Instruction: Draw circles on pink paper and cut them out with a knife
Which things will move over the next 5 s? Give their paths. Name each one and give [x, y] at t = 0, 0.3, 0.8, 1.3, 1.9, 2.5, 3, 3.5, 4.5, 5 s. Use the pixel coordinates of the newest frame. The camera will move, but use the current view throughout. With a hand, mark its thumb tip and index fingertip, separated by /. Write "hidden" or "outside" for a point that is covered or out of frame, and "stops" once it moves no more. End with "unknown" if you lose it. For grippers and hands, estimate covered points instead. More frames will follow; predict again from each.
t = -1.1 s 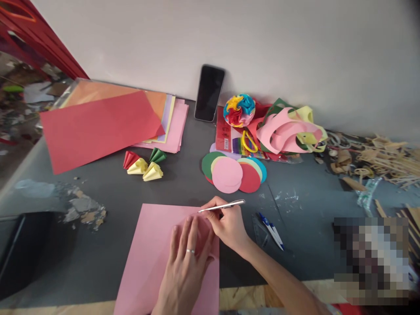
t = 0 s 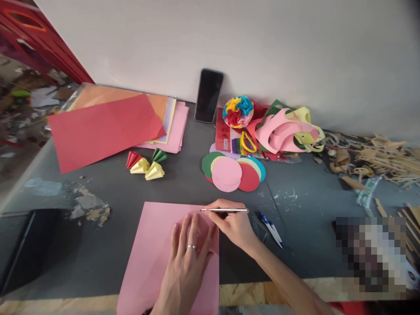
silver utility knife: [224, 210] [228, 214] [234, 225] [237, 233] [241, 244] [241, 255] [235, 264] [235, 270] [235, 271] [238, 288]
left hand: [208, 249]/[214, 227] [210, 249]/[213, 226] [207, 248]/[214, 226] [191, 249]/[207, 221] [191, 246]/[210, 221] [200, 243]/[212, 223] [200, 242]/[214, 225] [200, 243]/[213, 224] [198, 248]/[212, 227] [183, 259]/[204, 236]
right hand: [209, 209]/[204, 212] [211, 212]/[207, 214] [216, 217]/[214, 221] [219, 224]/[216, 228] [222, 227]/[223, 234] [222, 231]/[228, 243] [223, 234]/[223, 246] [223, 239]/[222, 251] [225, 247]/[221, 248] [224, 272]/[224, 276]

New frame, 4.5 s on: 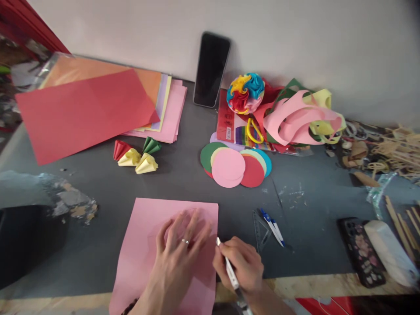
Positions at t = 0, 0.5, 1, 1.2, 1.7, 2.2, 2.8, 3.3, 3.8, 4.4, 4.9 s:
pink paper sheet: [168, 257] [169, 260] [166, 265] [166, 264] [164, 263] [176, 268] [181, 263] [189, 262] [215, 270] [215, 262] [211, 262]
silver utility knife: [232, 276] [235, 294] [228, 232] [231, 236] [236, 241] [217, 206] [213, 209] [239, 279] [226, 245] [211, 208] [210, 209]
left hand: [194, 247]/[209, 226] [178, 258]/[200, 235] [188, 257]/[204, 233] [190, 256]/[205, 232] [196, 254]/[204, 229] [188, 246]/[202, 225] [187, 242]/[197, 218] [179, 239]/[188, 215] [179, 249]/[186, 227] [172, 251]/[188, 226] [172, 249]/[186, 224]
right hand: [223, 248]/[218, 250] [221, 274]/[221, 280] [215, 218]/[218, 211] [214, 216]/[220, 217] [215, 217]/[221, 218] [199, 194]/[199, 195] [197, 200]/[197, 197] [232, 259]/[228, 257] unknown

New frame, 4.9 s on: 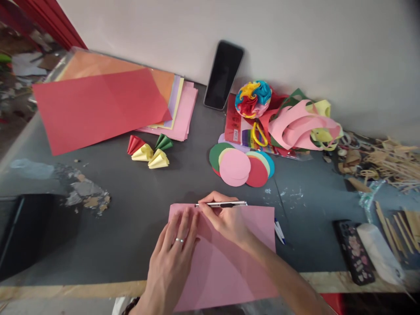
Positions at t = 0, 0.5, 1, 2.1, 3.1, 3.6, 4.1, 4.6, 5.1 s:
silver utility knife: [221, 204] [220, 205] [224, 208] [232, 222] [239, 240] [241, 249] [240, 259] [234, 267] [242, 267]
left hand: [183, 242]/[197, 217] [183, 242]/[197, 217] [185, 239]/[194, 215] [182, 240]/[199, 217] [175, 246]/[204, 219] [180, 241]/[204, 218] [182, 239]/[204, 217] [180, 238]/[203, 216] [186, 240]/[203, 220]
right hand: [203, 205]/[201, 208] [201, 204]/[201, 207] [204, 205]/[203, 208] [213, 213]/[215, 219] [221, 222]/[225, 232] [222, 226]/[229, 237] [222, 232]/[229, 244] [222, 240]/[230, 252] [223, 236]/[224, 242]

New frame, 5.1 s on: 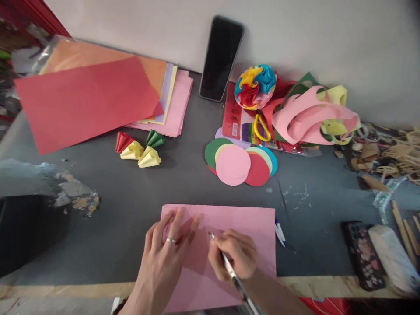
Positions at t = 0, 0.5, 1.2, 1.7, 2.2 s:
pink paper sheet: [217, 256] [213, 262] [215, 266] [229, 227] [209, 211]
silver utility knife: [234, 276] [229, 249] [234, 253] [209, 247] [247, 227]
left hand: [178, 242]/[196, 222] [180, 255]/[199, 232] [180, 253]/[200, 230] [185, 266]/[202, 250] [186, 260]/[204, 239]
right hand: [216, 240]/[215, 248] [216, 218]/[213, 214] [221, 219]/[211, 223] [189, 217]/[192, 231] [212, 219]/[201, 210]

